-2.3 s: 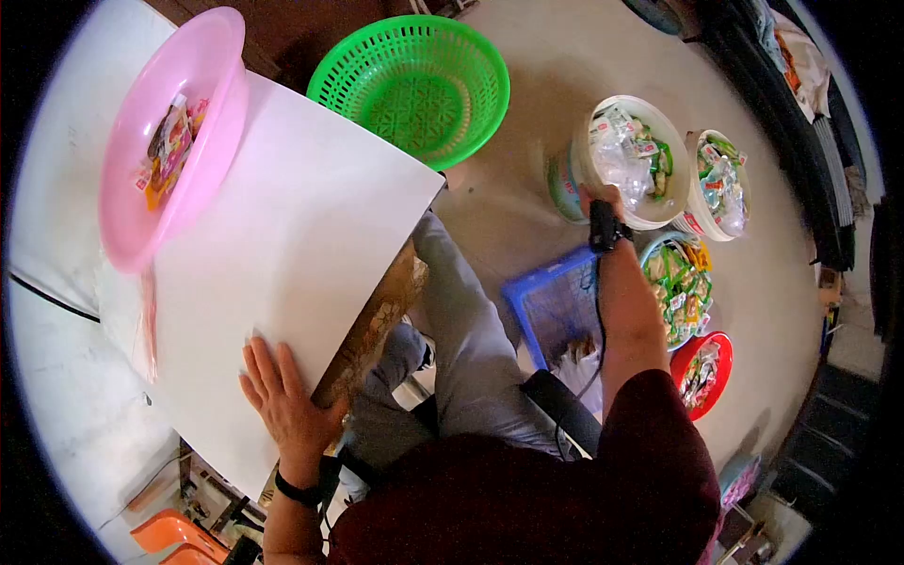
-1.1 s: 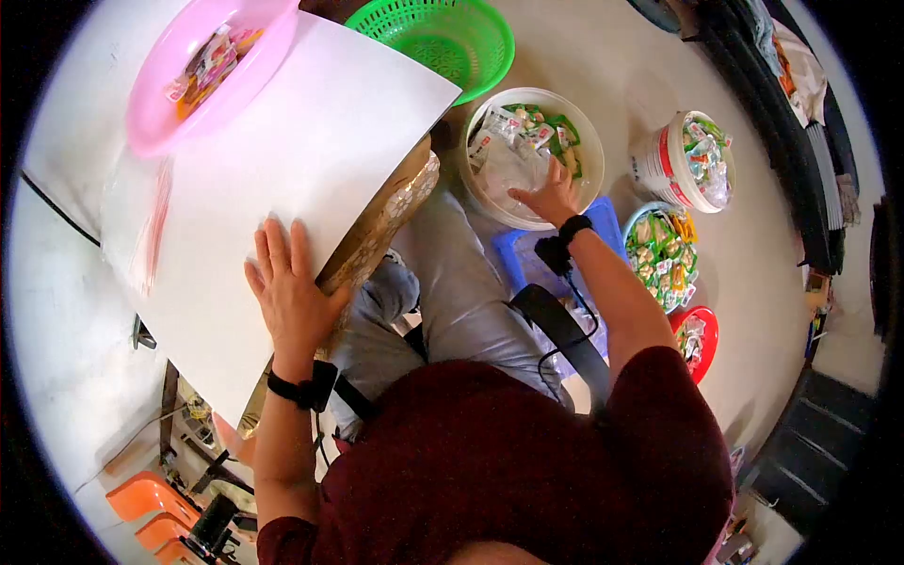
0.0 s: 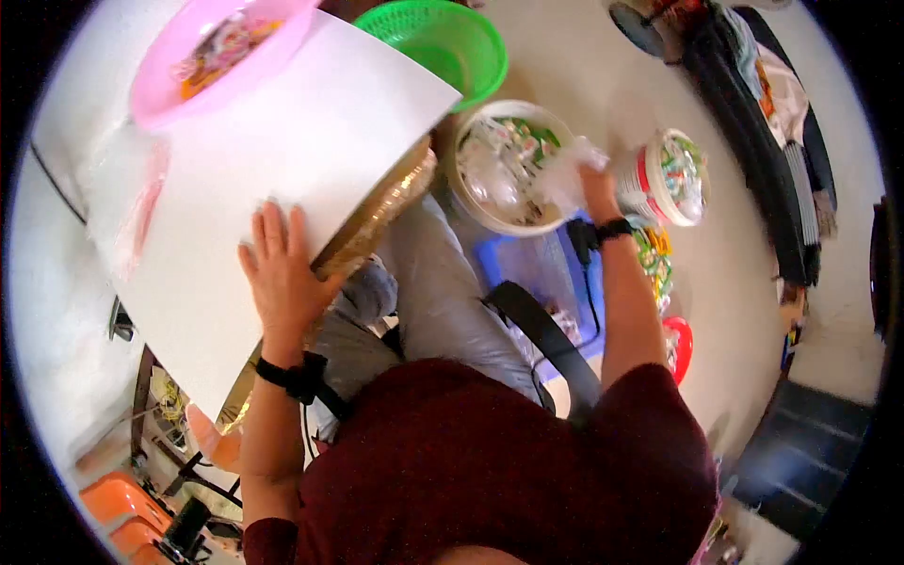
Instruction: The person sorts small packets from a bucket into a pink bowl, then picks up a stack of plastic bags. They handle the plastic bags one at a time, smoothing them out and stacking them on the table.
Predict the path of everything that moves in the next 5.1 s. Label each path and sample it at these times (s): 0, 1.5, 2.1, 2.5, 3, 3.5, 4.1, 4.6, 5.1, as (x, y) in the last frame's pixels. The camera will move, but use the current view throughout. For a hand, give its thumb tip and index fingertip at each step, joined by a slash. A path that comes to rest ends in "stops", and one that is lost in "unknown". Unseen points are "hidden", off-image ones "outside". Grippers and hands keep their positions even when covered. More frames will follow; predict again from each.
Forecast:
crumpled clear plastic bag: (565, 172) (225, 41) (225, 41) (225, 41) (225, 41) hidden hidden hidden hidden
small wad of clear plastic bags: (493, 178) (493, 178) (482, 182) (514, 180) (536, 69) (212, 18) (233, 11) stops
handful of clear plastic bags: hidden hidden hidden hidden hidden hidden hidden (473, 184) (501, 173)
right hand: (582, 172)/(582, 170) (517, 140)/(523, 130) (478, 210)/(498, 174) (523, 175)/(528, 156) (553, 60)/(544, 38) (239, 15)/outside (521, 97)/(523, 91) (477, 197)/(475, 182) (513, 158)/(514, 158)

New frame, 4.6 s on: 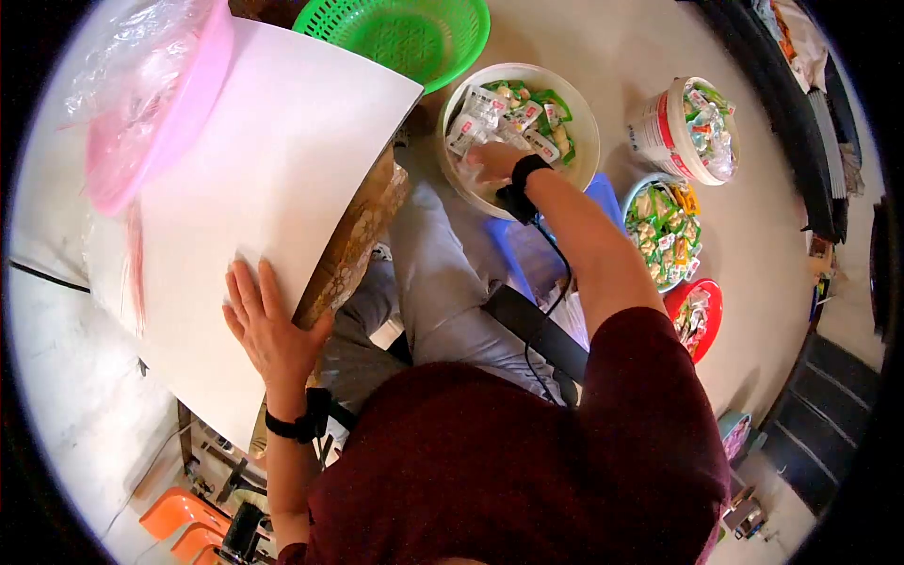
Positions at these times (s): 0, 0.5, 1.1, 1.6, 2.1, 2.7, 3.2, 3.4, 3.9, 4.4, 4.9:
handful of clear plastic bags: (470, 167) (499, 155) (474, 173) (474, 172) (529, 148) (537, 150) (544, 152) (525, 176) (536, 173) (546, 170) (532, 171)
right hand: (477, 181)/(473, 163) (511, 135)/(512, 134) (470, 157)/(454, 148) (482, 151)/(472, 134) (521, 123)/(519, 97) (462, 161)/(466, 160) (539, 127)/(532, 124) (509, 157)/(496, 153) (473, 181)/(459, 174) (543, 153)/(541, 140) (467, 189)/(463, 182)

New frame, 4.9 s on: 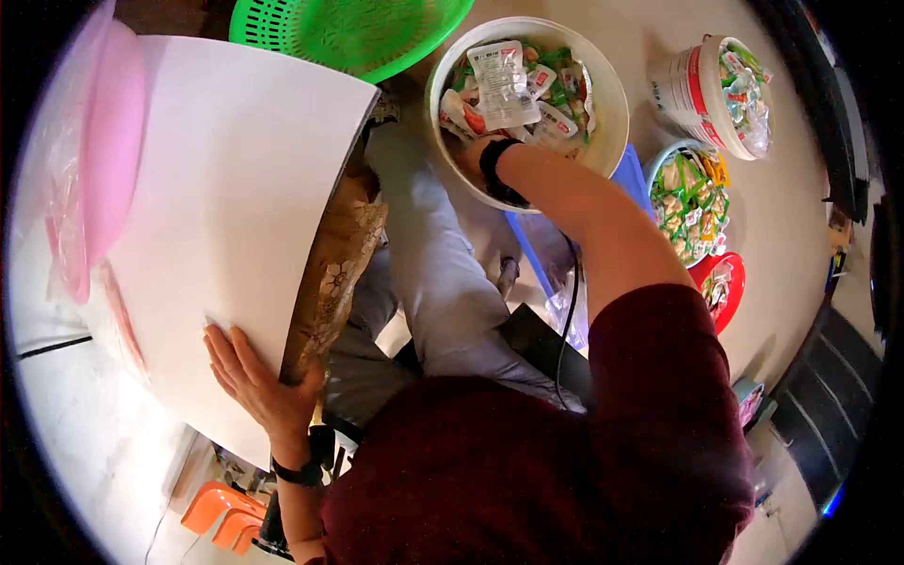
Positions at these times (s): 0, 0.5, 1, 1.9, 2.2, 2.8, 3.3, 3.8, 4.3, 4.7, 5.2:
handful of clear plastic bags: (550, 155) (533, 156) (538, 109) hidden (69, 159) (59, 171) stops
right hand: (471, 168)/(467, 158) (540, 141)/(520, 122) (562, 109)/(547, 90) unknown

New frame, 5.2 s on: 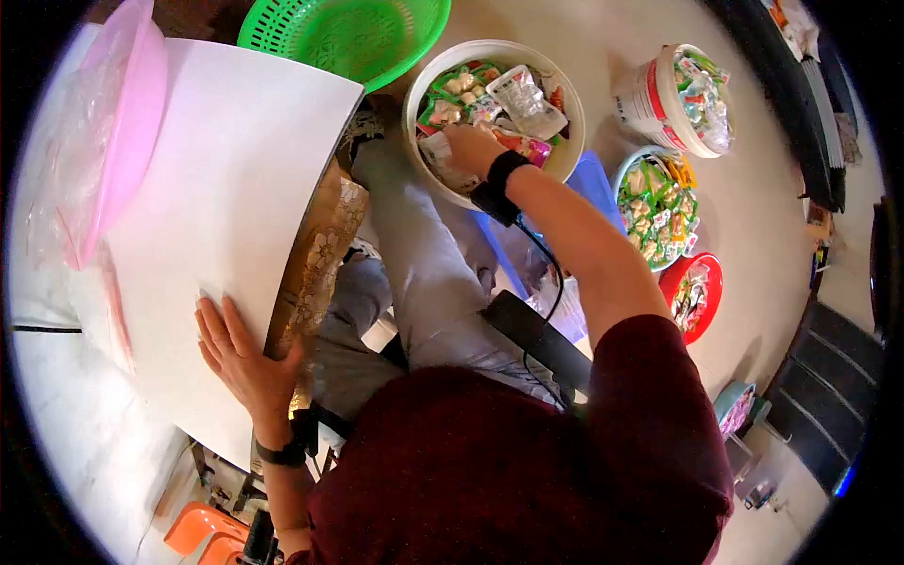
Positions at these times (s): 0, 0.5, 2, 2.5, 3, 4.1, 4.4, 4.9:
large bundle of clear plastic bags: hidden hidden hidden hidden hidden (502, 119) (542, 101) (469, 89)
left hand: (285, 339)/(223, 295) (285, 341)/(220, 296) (284, 336)/(222, 292) (284, 334)/(218, 293) (287, 331)/(220, 295) (281, 337)/(222, 294) (282, 341)/(224, 296) (289, 355)/(213, 311)
right hand: (449, 154)/(454, 147) (490, 95)/(491, 89) (444, 160)/(443, 157) (435, 176)/(441, 177) (441, 170)/(447, 171) (560, 114)/(547, 108) (568, 118)/(560, 101) (496, 140)/(488, 88)

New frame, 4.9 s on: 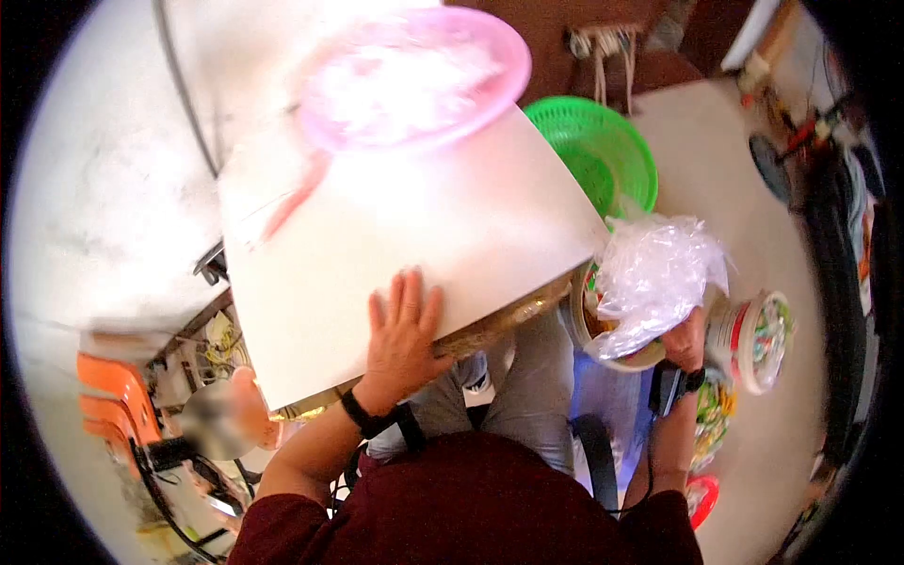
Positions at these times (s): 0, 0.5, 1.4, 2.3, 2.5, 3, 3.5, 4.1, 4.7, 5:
large bundle of clear plastic bags: (657, 278) (503, 123) (423, 286) (640, 329) (641, 326) (633, 335) stops
clear zip bag with red strip: hidden hidden hidden hidden hidden (678, 315) (718, 293) (436, 365) (400, 370) (413, 358)
left hand: (452, 358)/(435, 288) (425, 388)/(411, 327) (349, 384)/(332, 363) (433, 363)/(430, 312) (434, 363)/(432, 311) (434, 360)/(434, 308) (437, 365)/(427, 313) (354, 325)/(368, 321) (315, 337)/(334, 333) (338, 373)/(332, 320)
right hand: (655, 313)/(663, 282) (610, 194)/(610, 145) (478, 306)/(502, 276) (636, 358)/(654, 345) (658, 354)/(664, 342) (687, 336)/(696, 331) (745, 342)/(757, 331) (496, 376)/(512, 341) (421, 343)/(414, 341) (482, 315)/(468, 323)

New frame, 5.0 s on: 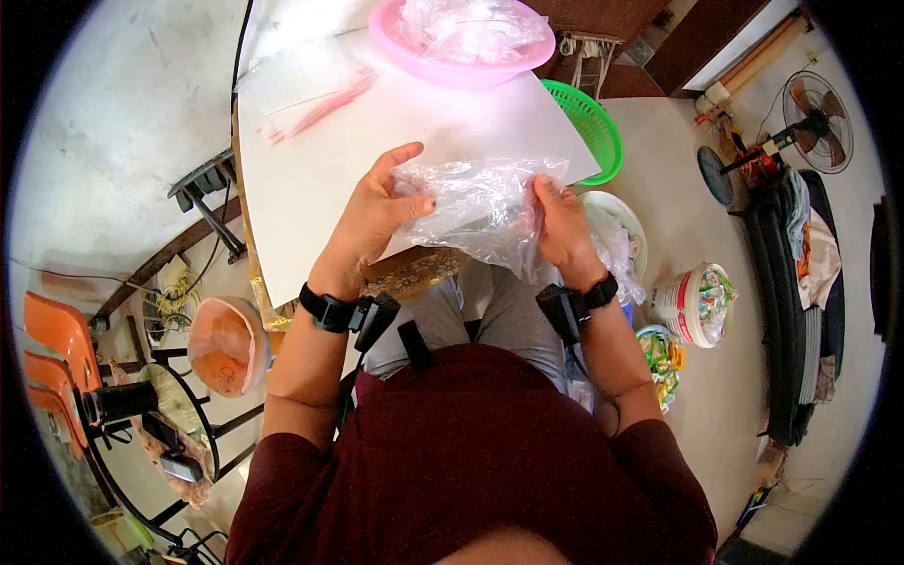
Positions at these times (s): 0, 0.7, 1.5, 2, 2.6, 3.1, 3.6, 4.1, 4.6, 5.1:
clear zip bag with red strip: (480, 209) (468, 210) (419, 177) (419, 182) stops
clear zip bag with red strip: hidden hidden hidden hidden hidden hidden hidden (623, 283) (649, 276) (594, 248)
left hand: (435, 196)/(425, 159) (388, 160)/(397, 169) (329, 214)/(338, 200) (398, 229)/(402, 176) (393, 243)/(398, 181) (410, 243)/(396, 180) (400, 241)/(398, 179) (400, 240)/(397, 179) (394, 239)/(398, 179) (547, 225)/(563, 232)
right hand: (542, 174)/(527, 183) (530, 183)/(526, 199) (512, 195)/(495, 188) (422, 222)/(424, 178) (539, 221)/(545, 197) (623, 254)/(623, 251) (639, 266)/(644, 273) (627, 301)/(634, 297) (654, 296)/(661, 298) (650, 235)/(657, 244)

